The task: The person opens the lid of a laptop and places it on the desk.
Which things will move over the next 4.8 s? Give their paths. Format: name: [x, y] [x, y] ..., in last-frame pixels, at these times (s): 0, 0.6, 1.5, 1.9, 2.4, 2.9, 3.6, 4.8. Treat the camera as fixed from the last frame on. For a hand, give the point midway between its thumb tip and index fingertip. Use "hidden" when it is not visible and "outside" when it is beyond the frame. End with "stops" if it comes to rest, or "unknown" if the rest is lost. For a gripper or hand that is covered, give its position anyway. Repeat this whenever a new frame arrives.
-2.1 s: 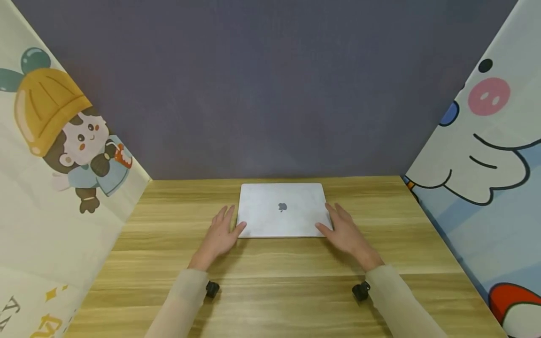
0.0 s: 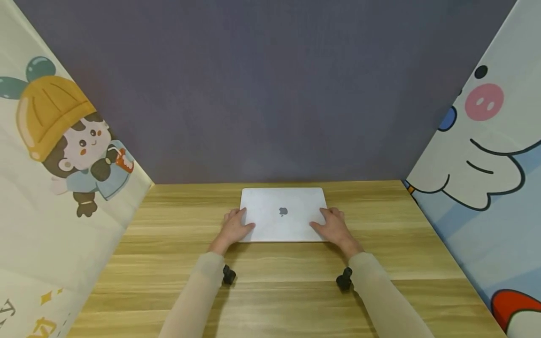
silver laptop: [283, 214] [281, 218] [281, 221] [281, 222] [281, 225] [282, 228] [282, 232] [282, 238]
left hand: [251, 217] [248, 222] [248, 226] [247, 229] [247, 234] [248, 237] [246, 241] [247, 247]
right hand: [320, 216] [317, 222] [318, 226] [319, 228] [319, 231] [321, 234] [322, 240] [324, 248]

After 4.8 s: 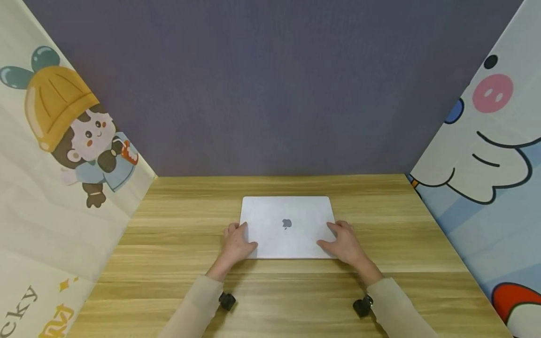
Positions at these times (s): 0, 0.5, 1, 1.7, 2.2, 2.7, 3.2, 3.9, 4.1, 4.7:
left hand: [252, 236] [252, 240] [252, 242] [252, 246] [251, 246] [250, 248] [252, 254] unknown
right hand: [327, 234] [328, 238] [329, 241] [330, 246] [330, 247] [330, 252] [324, 260] stops

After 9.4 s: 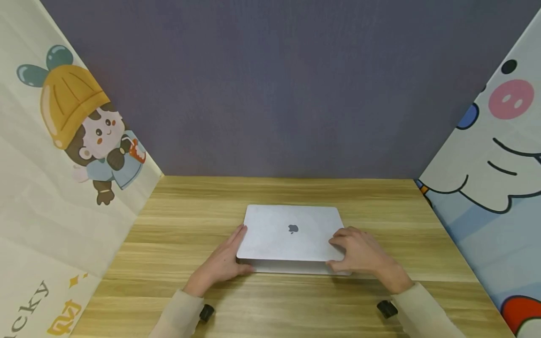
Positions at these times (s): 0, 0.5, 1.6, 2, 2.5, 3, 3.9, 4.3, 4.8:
right hand: [333, 256] [333, 256] [334, 253] [334, 252] [334, 250] [335, 244] [337, 232] [337, 226] [339, 224]

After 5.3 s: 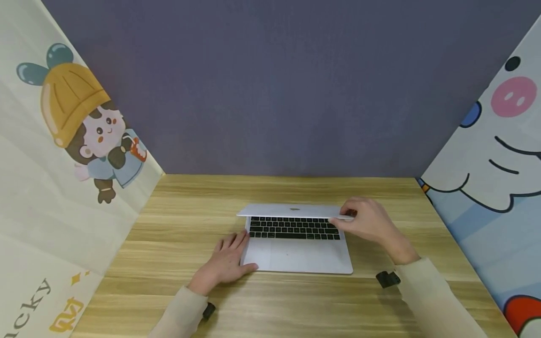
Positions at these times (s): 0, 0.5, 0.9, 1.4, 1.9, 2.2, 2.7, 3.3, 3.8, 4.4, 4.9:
silver laptop: [295, 235] [295, 235] [295, 235] [294, 234] [294, 233] [295, 231] [295, 229] [295, 225] [294, 223] stops
right hand: [339, 221] [339, 216] [341, 212] [339, 205] [337, 201] [336, 198] [334, 191] [333, 183] [333, 179] [331, 173] [330, 168]

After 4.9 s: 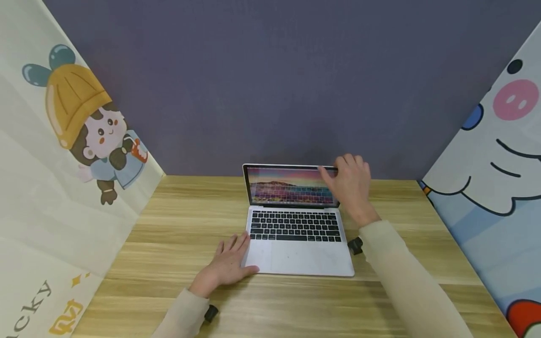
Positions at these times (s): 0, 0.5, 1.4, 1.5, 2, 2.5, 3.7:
right hand: [331, 170] [330, 165] [329, 160] [328, 160] [328, 158] stops

